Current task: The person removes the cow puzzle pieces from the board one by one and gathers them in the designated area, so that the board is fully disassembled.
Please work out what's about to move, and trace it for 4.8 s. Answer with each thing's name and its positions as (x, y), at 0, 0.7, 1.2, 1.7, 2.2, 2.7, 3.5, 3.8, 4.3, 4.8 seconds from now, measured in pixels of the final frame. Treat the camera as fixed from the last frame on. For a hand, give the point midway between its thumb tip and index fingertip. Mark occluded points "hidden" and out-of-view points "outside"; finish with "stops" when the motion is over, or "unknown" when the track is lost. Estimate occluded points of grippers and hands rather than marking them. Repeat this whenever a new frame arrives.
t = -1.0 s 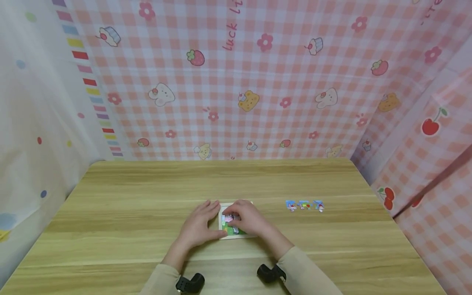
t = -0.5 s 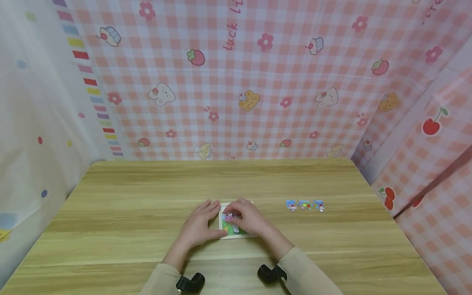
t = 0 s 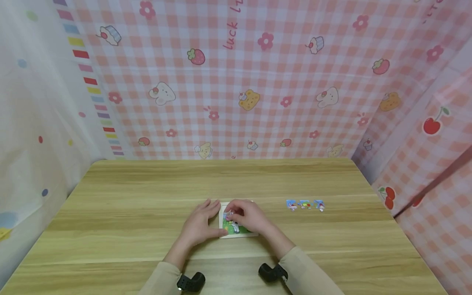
pink cow face puzzle piece: (229, 216) (245, 212) (273, 216) (294, 216) stops
right hand: (225, 212) (242, 208) (269, 210) (287, 209) (290, 210) (291, 210) (290, 210) (287, 206) (268, 209) (247, 211)

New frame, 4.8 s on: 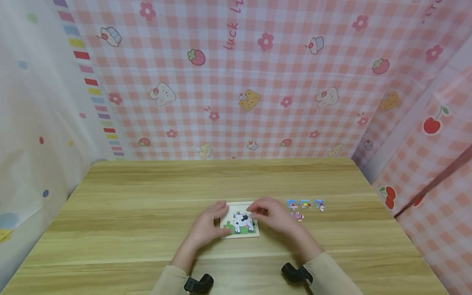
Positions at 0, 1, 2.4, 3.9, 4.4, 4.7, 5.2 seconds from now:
white cow body puzzle piece: (238, 219) (239, 219) (239, 218) (238, 216) (240, 214) (248, 214) (270, 214)
right hand: (248, 211) (236, 217) (236, 214) (232, 212) (236, 209) (246, 207) (266, 206)

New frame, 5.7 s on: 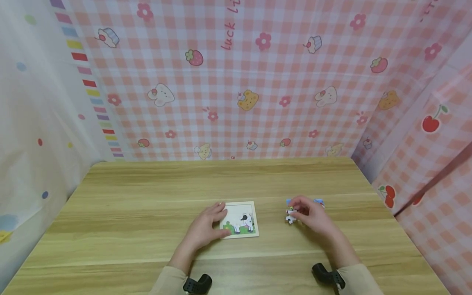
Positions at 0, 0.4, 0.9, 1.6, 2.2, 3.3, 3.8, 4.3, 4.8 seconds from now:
white cow body puzzle piece: (291, 216) (306, 216) (311, 218) (311, 217) (310, 218) hidden (310, 218) stops
right hand: (286, 207) (301, 208) (305, 209) (305, 210) (305, 210) (278, 208) (255, 211) (246, 213) (243, 215)

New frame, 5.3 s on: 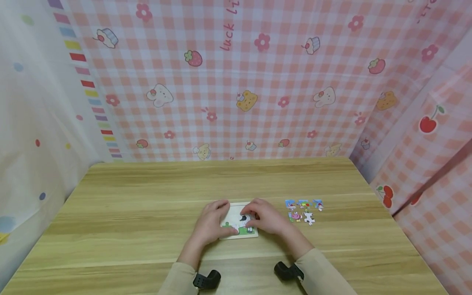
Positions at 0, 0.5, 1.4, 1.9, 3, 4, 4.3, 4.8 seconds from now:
black-spotted cow rump puzzle piece: (246, 219) (246, 218) (246, 218) (247, 219) (277, 214) (321, 215) stops
right hand: (242, 216) (242, 216) (242, 216) (242, 216) (272, 210) (313, 209) stops

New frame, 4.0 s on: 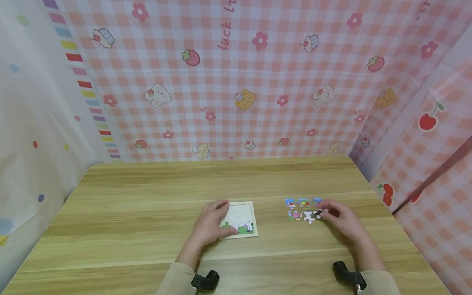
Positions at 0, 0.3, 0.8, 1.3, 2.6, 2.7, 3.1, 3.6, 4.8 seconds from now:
right hand: (313, 208) (314, 209) (314, 210) (314, 208) (255, 218) (249, 217) (234, 220) (227, 223) (227, 226)

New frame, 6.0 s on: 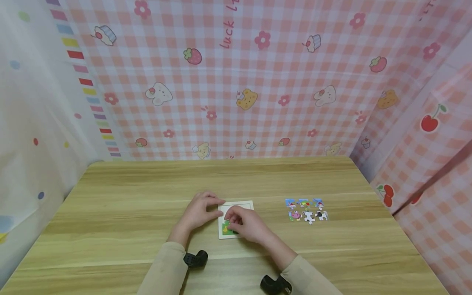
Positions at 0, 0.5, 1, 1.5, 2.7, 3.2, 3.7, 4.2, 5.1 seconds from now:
green grass corner puzzle piece: (228, 229) (230, 229) (247, 227) (280, 227) (299, 230) stops
left hand: (223, 205) (223, 205) (224, 205) (225, 214) (225, 213) unknown
right hand: (227, 220) (228, 220) (245, 219) (277, 220) (293, 221) (293, 222) (293, 222) (282, 216) (242, 221)

